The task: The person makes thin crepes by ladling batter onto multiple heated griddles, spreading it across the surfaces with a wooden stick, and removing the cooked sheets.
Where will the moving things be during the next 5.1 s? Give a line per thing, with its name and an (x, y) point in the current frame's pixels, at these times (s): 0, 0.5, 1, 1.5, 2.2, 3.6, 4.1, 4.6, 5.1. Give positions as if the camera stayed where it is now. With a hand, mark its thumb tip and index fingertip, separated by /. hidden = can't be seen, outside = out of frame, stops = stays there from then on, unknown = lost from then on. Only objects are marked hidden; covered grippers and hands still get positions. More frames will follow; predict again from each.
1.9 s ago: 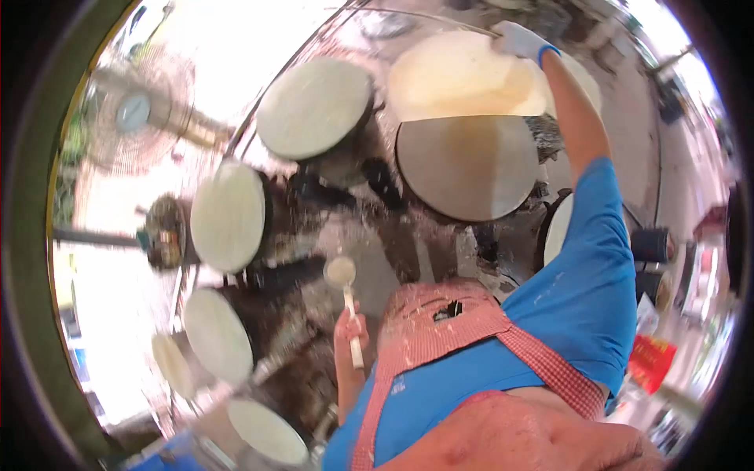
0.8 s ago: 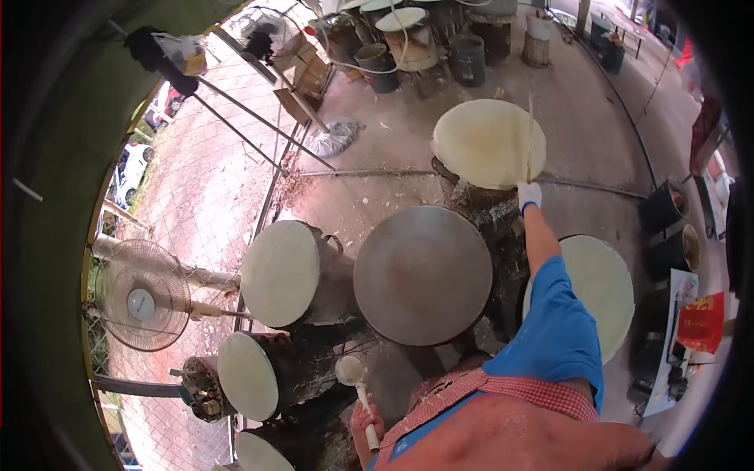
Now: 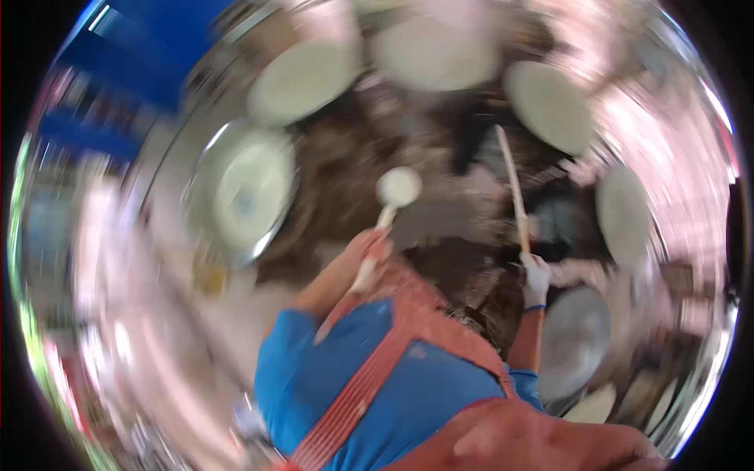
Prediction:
white-handled ladle: (386, 219) (222, 214) (224, 192) (243, 195) (86, 174) (225, 195) (374, 193) (595, 345) (601, 353)
flat wooden spreading stick: (514, 192) (287, 166) (246, 164) (250, 174) (146, 94) (282, 215) (414, 261) (523, 417) (566, 405)
left hand: (385, 231)/(376, 246) (227, 230)/(229, 221) (229, 196)/(229, 196) (246, 197)/(243, 198) (88, 180)/(90, 165) (220, 201)/(230, 197) (372, 195)/(374, 203) (578, 351)/(591, 343) (589, 333)/(605, 345)
right hand: (522, 257)/(522, 254) (314, 172)/(324, 162) (261, 176)/(269, 170) (260, 180)/(269, 177) (186, 103)/(195, 86) (308, 251)/(322, 246) (416, 322)/(426, 320) (468, 429)/(469, 431) (522, 401)/(523, 402)

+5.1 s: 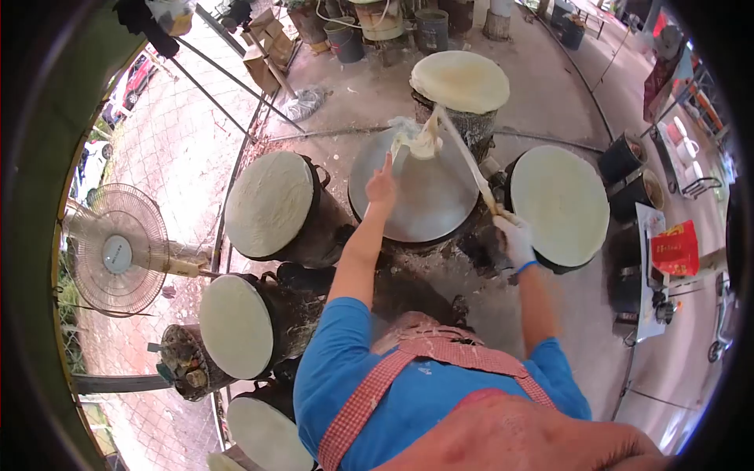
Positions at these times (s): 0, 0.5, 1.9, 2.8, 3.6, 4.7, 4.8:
white-handled ladle: (395, 151) (347, 163) (359, 312) (361, 335) (357, 361) (318, 377) (326, 369)
flat wooden spreading stick: (468, 159) (425, 156) (424, 181) (413, 185) (445, 212) (453, 228) (427, 227)
left hand: (388, 180)/(385, 153) (346, 184)/(338, 159) (369, 326)/(370, 329) (372, 346)/(371, 351) (365, 371)/(364, 365) (326, 402)/(336, 404) (331, 392)/(338, 399)
right hand: (497, 219)/(495, 211) (444, 189)/(450, 188) (460, 190)/(456, 191) (461, 175)/(455, 178) (514, 196)/(518, 197) (466, 267)/(469, 263) (443, 262)/(444, 258)

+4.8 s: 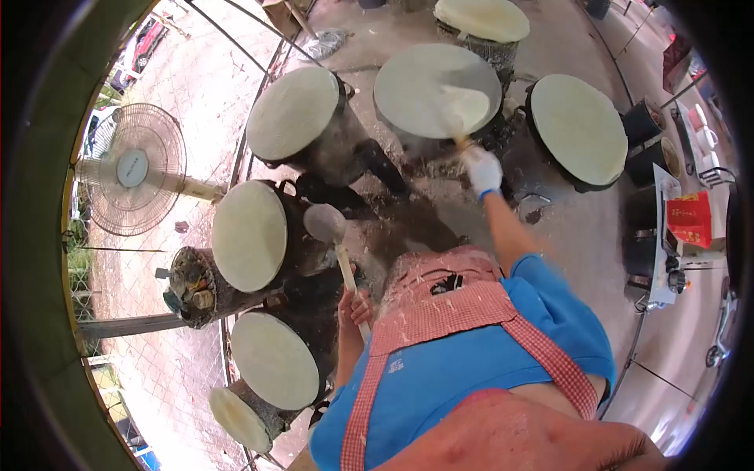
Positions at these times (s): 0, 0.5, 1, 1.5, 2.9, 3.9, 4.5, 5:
white-handled ladle: (343, 259) (361, 247) (390, 234) (363, 240) (407, 136) (513, 230) (497, 249) (453, 230)
flat wooden spreading stick: (451, 120) (463, 151) (488, 82) (498, 84) (467, 127) (607, 245) (543, 174) (565, 6)
thin round crepe: (577, 128) (577, 128) (577, 128) (577, 128) (577, 128) (577, 128) (577, 128) (582, 50)
left hand: (346, 288)/(353, 295) (362, 273)/(363, 259) (394, 248)/(400, 240) (366, 252)/(361, 266) (413, 147)/(415, 154) (506, 240)/(510, 249) (489, 258)/(490, 272) (451, 246)/(452, 245)
right hand: (467, 155)/(468, 153) (480, 176)/(485, 174) (507, 116)/(509, 113) (506, 124)/(502, 123) (498, 164)/(500, 153) (615, 292)/(622, 283) (595, 178)/(594, 169) (596, 17)/(595, 14)

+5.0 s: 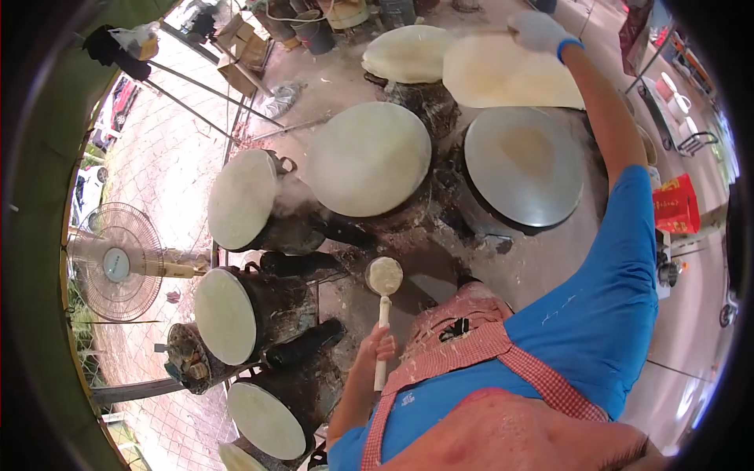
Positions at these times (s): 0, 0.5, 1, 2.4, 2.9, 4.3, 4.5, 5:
white-handled ladle: (384, 310) (366, 280) (360, 302) outside outside outside (484, 469) (488, 470)
flat wooden spreading stick: (477, 29) (463, 38) (474, 39) outside hidden outside outside outside
thin round crepe: (512, 73) (411, 32) (399, 63) stops
thin round crepe: (312, 465) (312, 465) (312, 465) (312, 465) outside (248, 469) stops
left hand: (383, 326)/(385, 324) (371, 297)/(376, 315) (366, 311)/(367, 303) outside/(505, 468) outside outside outside/(477, 470) (483, 470)/(488, 468)
right hand: (517, 30)/(517, 27) (462, 33)/(462, 36) (455, 65)/(466, 69) outside outside outside outside outside

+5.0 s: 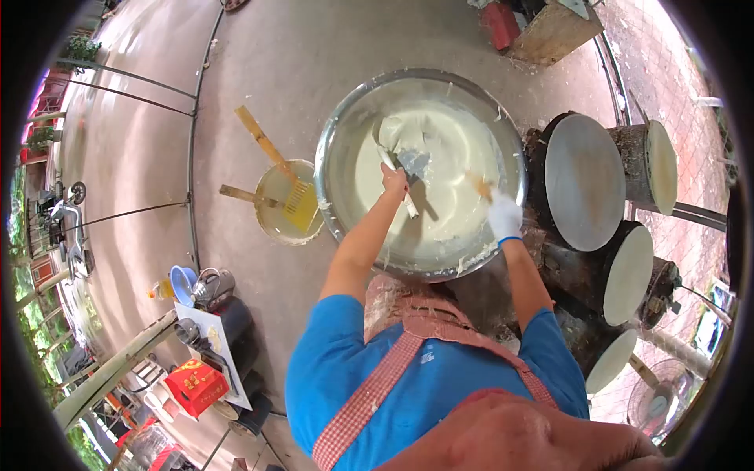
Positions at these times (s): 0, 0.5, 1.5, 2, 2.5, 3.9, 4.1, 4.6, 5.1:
white-handled ladle: (390, 162) (420, 145) (393, 199) (387, 195) (521, 247) (526, 195) (519, 201) (497, 223) (463, 267)
flat wooden spreading stick: (474, 179) (472, 185) (528, 226) (492, 235) (533, 309) (616, 223) (613, 206) (611, 189) (603, 200)
left hand: (400, 168)/(390, 165) (425, 154)/(417, 156) (368, 230)/(373, 227) (373, 202)/(352, 229) (520, 234)/(526, 246) (503, 223)/(517, 195) (494, 228)/(509, 202) (489, 260)/(485, 227) (470, 296)/(461, 276)
right hand: (485, 195)/(490, 188) (490, 236)/(500, 223) (542, 307)/(556, 289) (509, 307)/(512, 298) (532, 348)/(535, 342) (600, 245)/(599, 239) (600, 245)/(599, 238) (601, 238)/(598, 231) (612, 240)/(606, 237)

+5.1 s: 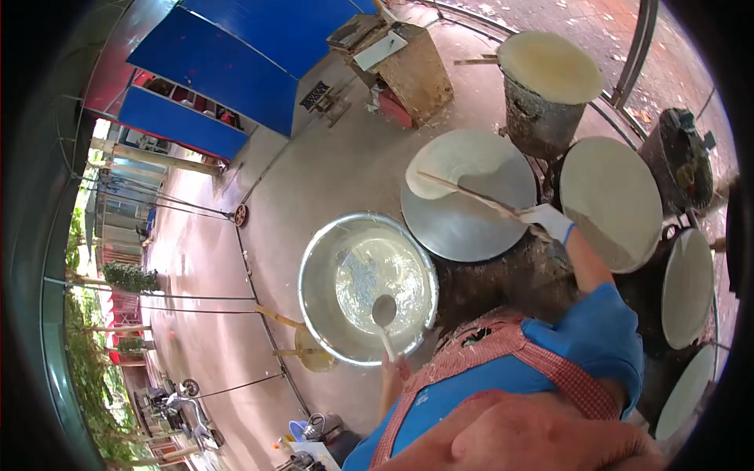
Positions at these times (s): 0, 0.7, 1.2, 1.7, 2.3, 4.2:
white-handled ladle: (386, 339) (392, 355) (393, 372) (382, 378) (355, 381) (384, 369)
flat wooden spreading stick: (474, 195) (454, 201) (468, 218) (487, 232) (468, 282) (511, 220)
left hand: (403, 356)/(394, 345) (407, 364)/(401, 360) (407, 379)/(403, 380) (394, 386)/(390, 384) (360, 392)/(359, 394) (388, 381)/(389, 386)
right hand: (520, 212)/(518, 214) (510, 205)/(507, 207) (535, 205)/(540, 205) (557, 227)/(556, 225) (484, 322)/(491, 310) (515, 238)/(513, 241)

